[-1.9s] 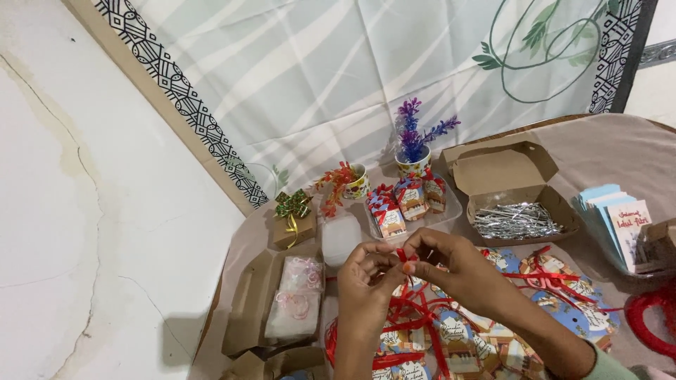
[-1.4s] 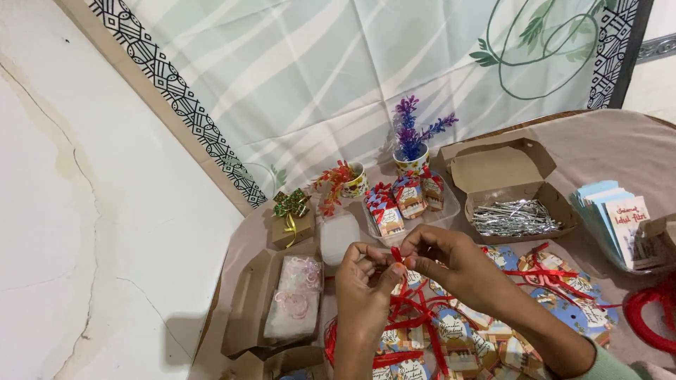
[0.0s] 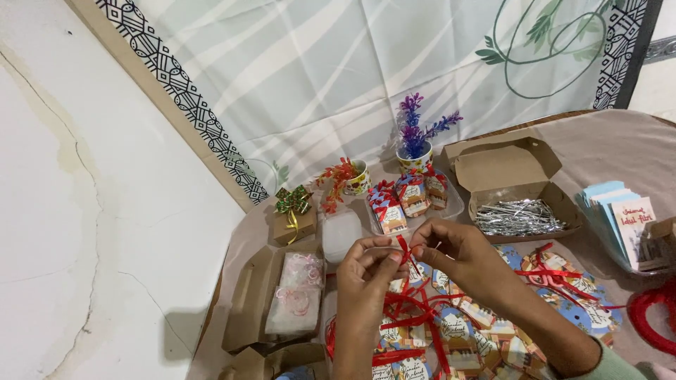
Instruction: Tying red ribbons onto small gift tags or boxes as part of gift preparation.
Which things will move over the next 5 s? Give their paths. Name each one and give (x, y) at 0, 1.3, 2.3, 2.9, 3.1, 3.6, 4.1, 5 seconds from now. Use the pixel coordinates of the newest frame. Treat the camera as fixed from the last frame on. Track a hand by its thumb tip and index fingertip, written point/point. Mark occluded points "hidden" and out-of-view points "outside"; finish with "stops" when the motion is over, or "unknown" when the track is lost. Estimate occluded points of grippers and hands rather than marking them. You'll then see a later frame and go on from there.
small red ribbon bow: (406, 251) (386, 265) (380, 268) (380, 268) (380, 268) (380, 268) hidden hidden
red satin ribbon strip: hidden hidden (399, 305) (418, 278) (417, 277) (379, 245) (404, 256) (410, 261)
left hand: (398, 256)/(390, 240) (350, 242)/(346, 233) (348, 244)/(345, 238) (413, 274)/(416, 261) (406, 277)/(411, 275) (329, 246)/(337, 240) (395, 256)/(398, 251) (395, 274)/(399, 270)
right hand: (416, 256)/(413, 256) (403, 260)/(404, 257) (418, 299)/(421, 305) (432, 284)/(427, 283) (433, 278)/(432, 281) (452, 269)/(447, 269) (420, 256)/(401, 241) (435, 258)/(428, 259)

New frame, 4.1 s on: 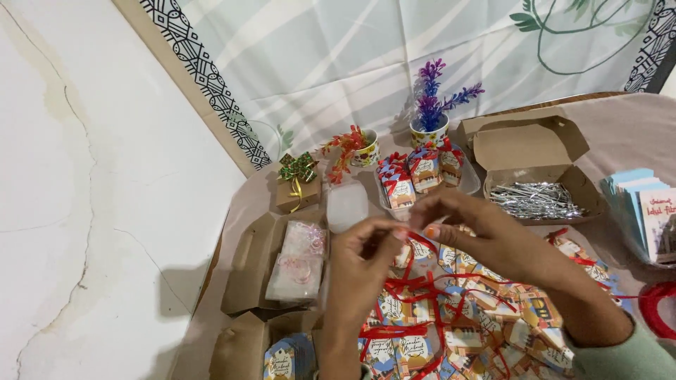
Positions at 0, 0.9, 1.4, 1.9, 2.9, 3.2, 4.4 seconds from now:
red satin ribbon strip: (414, 236) (420, 243) (419, 238) (424, 232) (429, 237) (429, 238) (482, 184)
left hand: (405, 237)/(409, 231) (404, 255)/(407, 251) (400, 254)/(402, 247) (402, 256)/(405, 248) (417, 247)/(429, 251) (414, 247)/(418, 250) (405, 267)/(411, 270)
right hand: (432, 238)/(412, 221) (446, 241)/(438, 242) (442, 237)/(439, 240) (448, 232)/(451, 232) (441, 243)/(438, 238) (438, 252)/(437, 246) (502, 176)/(499, 175)

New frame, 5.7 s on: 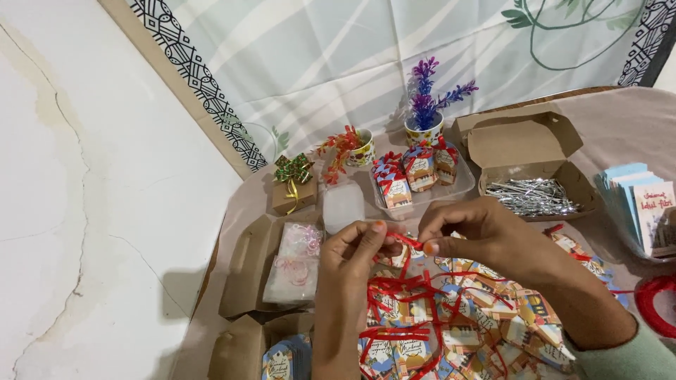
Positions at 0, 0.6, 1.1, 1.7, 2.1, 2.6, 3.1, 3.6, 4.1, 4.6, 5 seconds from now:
red satin ribbon strip: (408, 241) (404, 237) (401, 238) (408, 237) (407, 238) (402, 235) (400, 229) (401, 227) (403, 225) (401, 226) (403, 235)
left hand: (380, 226)/(396, 228) (370, 227)/(376, 231) (368, 225)/(384, 226) (377, 235)/(393, 238) (379, 236)/(392, 232) (379, 235)/(384, 232) (390, 238)/(387, 228) (393, 239)/(388, 228) (395, 239)/(390, 227) (397, 241)/(389, 225) (398, 245)/(395, 233)
right hand: (428, 254)/(425, 256) (437, 236)/(444, 239) (435, 227)/(436, 228) (435, 226)/(427, 222) (431, 228)/(423, 225) (421, 240)/(414, 231) (421, 237)/(413, 225) (420, 235)/(413, 225) (420, 233)/(414, 223) (414, 239)/(413, 225) (414, 240)/(406, 233)

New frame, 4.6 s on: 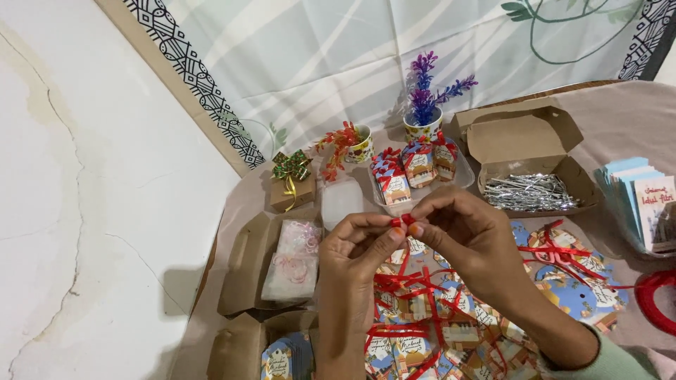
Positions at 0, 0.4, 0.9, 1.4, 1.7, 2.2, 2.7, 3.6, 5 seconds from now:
red satin ribbon strip: (402, 222) (405, 230) (403, 235) (402, 237) (405, 236) (404, 239) (404, 247) (403, 239) (411, 237)
left hand: (399, 237)/(390, 220) (399, 240)/(397, 228) (395, 242)/(393, 229) (404, 251)/(401, 232) (405, 246)/(403, 234) (399, 244)/(400, 233) (387, 244)/(388, 235) (402, 242)/(401, 233) (400, 245)/(404, 235)
right hand: (415, 234)/(415, 220) (416, 236)/(408, 229) (413, 246)/(412, 239) (414, 244)/(407, 237) (412, 247)/(408, 231) (411, 246)/(410, 245) (413, 252)/(404, 246) (410, 245)/(407, 243) (423, 219)/(410, 232)

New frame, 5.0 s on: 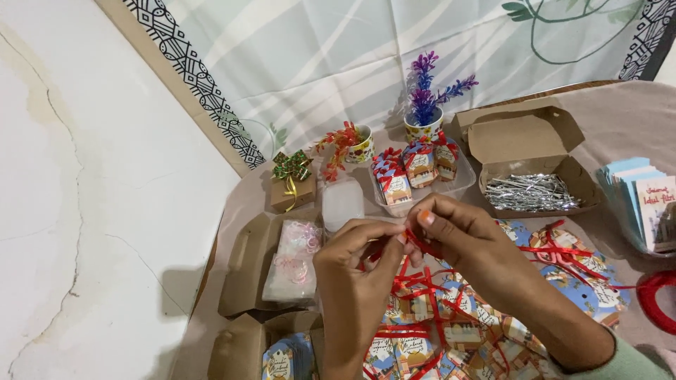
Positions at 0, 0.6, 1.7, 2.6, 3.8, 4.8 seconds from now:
left hand: (401, 245)/(404, 235) (403, 242)/(406, 230) (405, 243)/(408, 233) (390, 236)/(388, 227) (417, 259)/(407, 222) (415, 256)/(405, 228)
right hand: (423, 218)/(410, 232) (413, 245)/(407, 235) (417, 246)/(409, 239) (417, 242)/(410, 241) (429, 249)/(428, 250) (433, 244)/(430, 242)

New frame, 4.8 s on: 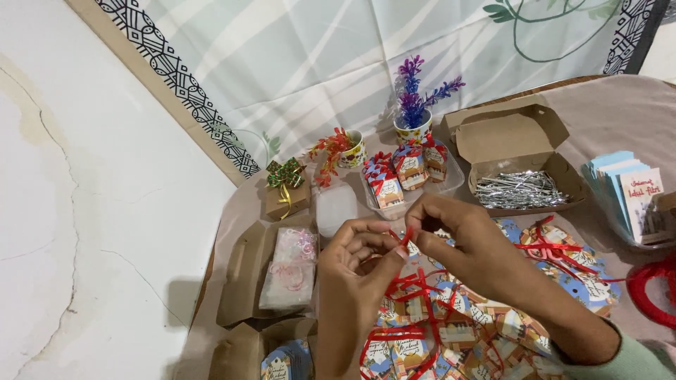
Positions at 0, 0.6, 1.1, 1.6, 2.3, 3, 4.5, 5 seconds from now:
red satin ribbon strip: (405, 239) (383, 230) (388, 230) (402, 233) (405, 239) stops
left hand: (404, 257)/(393, 230) (382, 236)/(366, 212) (380, 235)/(371, 215) (395, 243)/(393, 231) (402, 248)/(397, 237) (402, 248)/(397, 238) (409, 259)/(404, 246) (408, 255)/(403, 238)
right hand: (421, 245)/(418, 243) (388, 266)/(393, 226) (412, 241)/(402, 234) (406, 238)/(393, 218) (410, 244)/(403, 237) (411, 243)/(405, 235) stops

